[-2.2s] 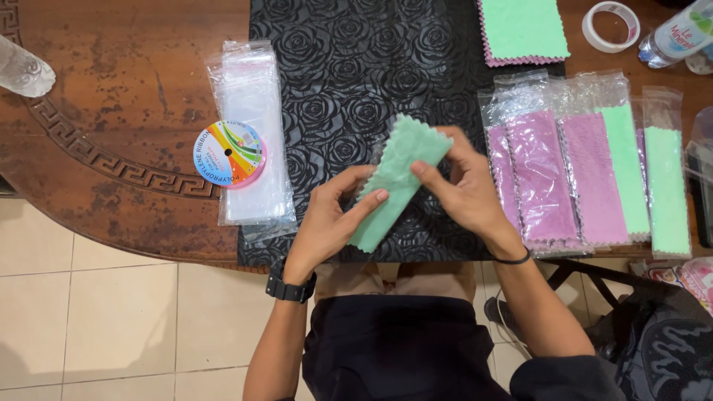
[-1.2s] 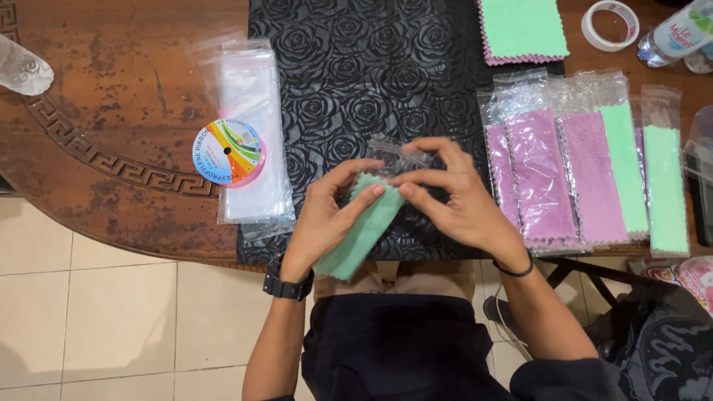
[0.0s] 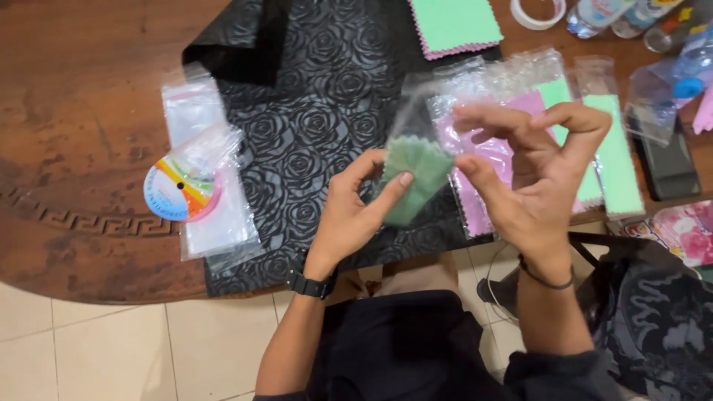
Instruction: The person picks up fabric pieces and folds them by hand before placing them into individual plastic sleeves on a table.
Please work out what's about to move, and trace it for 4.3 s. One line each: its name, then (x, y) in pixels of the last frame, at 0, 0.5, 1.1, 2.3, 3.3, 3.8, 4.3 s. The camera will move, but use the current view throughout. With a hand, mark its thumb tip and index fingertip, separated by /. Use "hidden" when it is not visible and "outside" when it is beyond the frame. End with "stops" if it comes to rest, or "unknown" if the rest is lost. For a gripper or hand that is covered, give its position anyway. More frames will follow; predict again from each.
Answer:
green zigzag-edged cloth: (416, 178) (506, 152) (546, 163) (537, 150) stops
clear plastic sleeve: (420, 159) (506, 134) (543, 149) (532, 137) stops
green and pink two-sided cloth: (455, 21) (455, 21) (455, 21) outside outside outside outside
left hand: (406, 176)/(405, 172) (504, 126)/(487, 115) (549, 132)/(546, 75) (359, 121)/(332, 87) (355, 117)/(331, 87) (355, 119)/(331, 88) (350, 114)/(325, 87)
right hand: (460, 156)/(537, 135) (531, 210)/(549, 185) (577, 194)/(587, 179) (432, 44)/(426, 41) (457, 28)/(447, 21) outside outside

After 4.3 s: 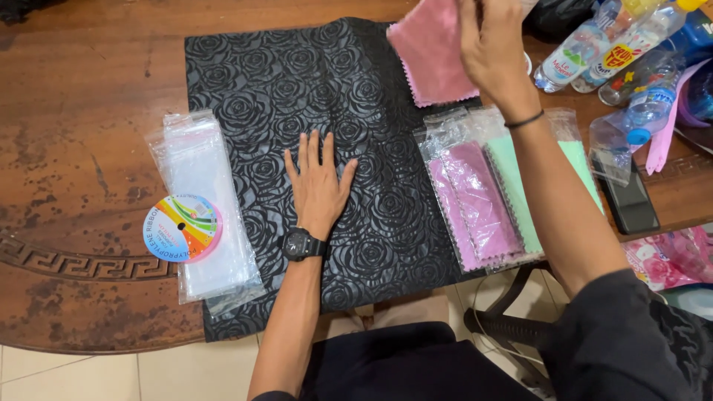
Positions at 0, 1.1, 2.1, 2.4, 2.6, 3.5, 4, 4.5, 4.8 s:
green and pink two-sided cloth: (432, 45) (366, 226) (371, 229) stops
left hand: (353, 160)/(330, 134) (319, 225)/(312, 222) (317, 227)/(313, 224) (316, 224)/(314, 223) (320, 231)/(324, 230) outside (378, 289)/(378, 275) (349, 280)/(344, 266) (347, 276)/(344, 264)
right hand: outside/(462, 22) (407, 191)/(407, 175) (407, 251)/(400, 245) (409, 248)/(401, 242) (410, 245)/(402, 240) (415, 250)/(407, 245) (413, 252)/(406, 247) (416, 255)/(403, 248) (425, 263)/(404, 242)

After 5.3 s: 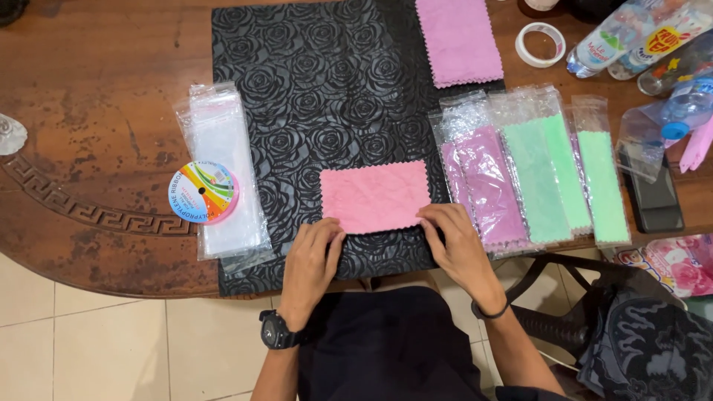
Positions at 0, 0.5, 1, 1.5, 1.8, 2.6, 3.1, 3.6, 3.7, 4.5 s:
green and pink two-sided cloth: (375, 197) (372, 195) (373, 187) (374, 184) (374, 182) (371, 182) (371, 185) (375, 190) (374, 196) (373, 197)
left hand: (343, 233)/(342, 232) (342, 224)/(335, 205) (332, 202)/(327, 194) (325, 178)/(319, 178) (325, 174)/(318, 176) (393, 220)/(361, 175) (351, 214)/(330, 182) (338, 212)/(337, 208) (340, 219)/(338, 215) (177, 221)/(166, 194)
right hand: (423, 223)/(417, 217) (423, 210)/(417, 204) (424, 176)/(424, 170) (423, 176)/(426, 169) (421, 179)/(429, 160) (361, 214)/(359, 176) (400, 208)/(404, 176) (417, 205)/(414, 202) (414, 212)/(412, 210) (257, 197)/(239, 194)

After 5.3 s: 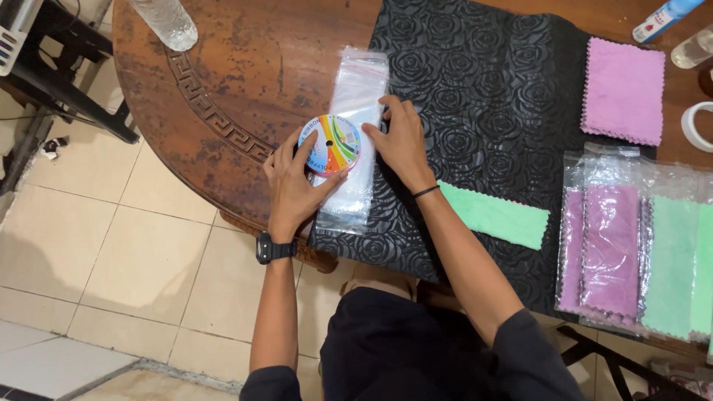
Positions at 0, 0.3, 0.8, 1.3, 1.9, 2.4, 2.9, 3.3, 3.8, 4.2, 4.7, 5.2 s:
green and pink two-sided cloth: (491, 215) (491, 215) (491, 215) (491, 215) (491, 215) (486, 216) (488, 218) (491, 222) (504, 216) (555, 228) (561, 240) (564, 244)
clear plastic sleeve: (359, 139) (379, 151) (440, 200) (465, 224) (467, 214) (420, 207) (416, 210) (418, 210) (437, 210) (474, 223) (497, 224) (496, 232)
left hand: (350, 175)/(316, 134) (348, 174)/(314, 134) (328, 156)/(306, 132) (476, 216)/(476, 213) (477, 209)/(475, 196) (429, 206)/(426, 197) (422, 208)/(420, 200) (425, 209)/(424, 195) (438, 200)/(442, 199) (482, 212)/(479, 206) (506, 227)/(509, 216) (507, 234)/(505, 224)
right hand: (366, 127)/(384, 98) (391, 123)/(414, 89) (475, 166)/(490, 141) (491, 225)/(513, 195) (471, 252)/(485, 219) (460, 201)/(458, 184) (461, 208)/(455, 203) (452, 222)/(448, 217) (485, 209)/(483, 198) (556, 218)/(557, 202) (549, 223)/(539, 213) (552, 226)/(541, 216)

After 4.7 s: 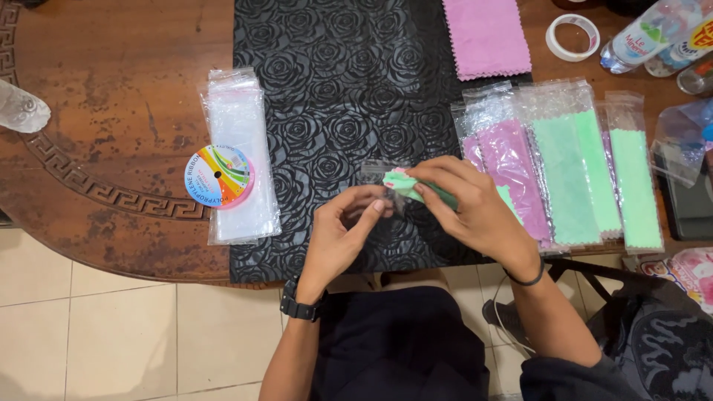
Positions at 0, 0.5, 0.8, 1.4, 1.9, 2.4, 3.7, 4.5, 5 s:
green and pink two-sided cloth: (443, 195) (449, 197) (456, 199) (445, 212) (444, 207) (430, 191) (408, 181) (391, 217) (385, 230)
clear plastic sleeve: (379, 200) (382, 208) (384, 210) (389, 221) (392, 231) (395, 230) (391, 222) stops
left hand: (385, 201)/(389, 189) (391, 206)/(389, 197) (399, 214)/(393, 196) (407, 229)/(399, 200) (404, 237)/(405, 208) (401, 236)/(403, 204) (385, 212)/(393, 198) (390, 208)/(394, 189) (394, 203)/(397, 179)
right hand: (416, 186)/(404, 179) (421, 187)/(409, 181) (422, 194)/(406, 194) (421, 209)/(408, 205) (415, 218)/(405, 215) (401, 220)/(401, 215) (421, 187)/(439, 136) (415, 179)/(414, 168) (413, 189)/(408, 182)

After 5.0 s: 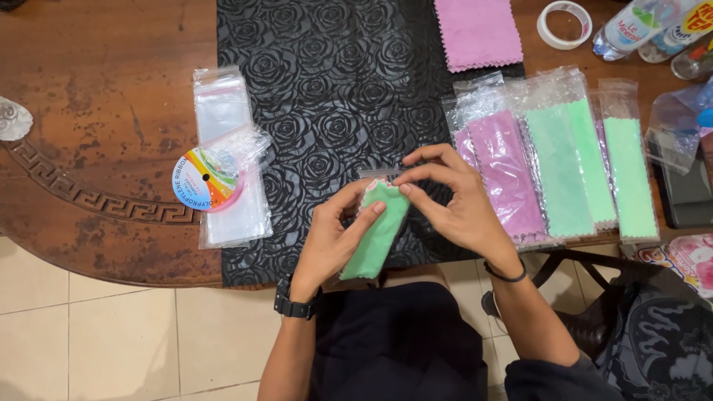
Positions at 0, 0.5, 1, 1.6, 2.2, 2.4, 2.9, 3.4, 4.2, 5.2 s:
green and pink two-sided cloth: (374, 229) (373, 241) (436, 185) (475, 193) (574, 164) (570, 168) (577, 168) (563, 166) (563, 166) hidden
clear plastic sleeve: (375, 223) (374, 230) (442, 167) (475, 172) (571, 149) (568, 154) (575, 155) (559, 151) (559, 151) hidden
pink zigzag-edged cloth: (478, 31) (478, 31) (478, 31) (478, 31) (478, 31) (478, 31) (478, 31) (478, 31) (475, 13) outside
left hand: (382, 201)/(385, 177) (385, 199)/(388, 167) (388, 192)/(393, 158) (481, 179)/(481, 165) (571, 107)/(551, 92) (567, 107)/(541, 73) (562, 105)/(560, 86) (524, 115)/(520, 92) (371, 122)/(355, 95) (370, 121)/(354, 96)
right hand: (402, 186)/(397, 180) (399, 200)/(387, 194) (476, 144)/(532, 84) (518, 140)/(596, 72) (589, 211)/(609, 189) (583, 206)/(599, 190) (591, 207)/(598, 190) (576, 205)/(583, 189) (453, 65)/(459, 58) outside

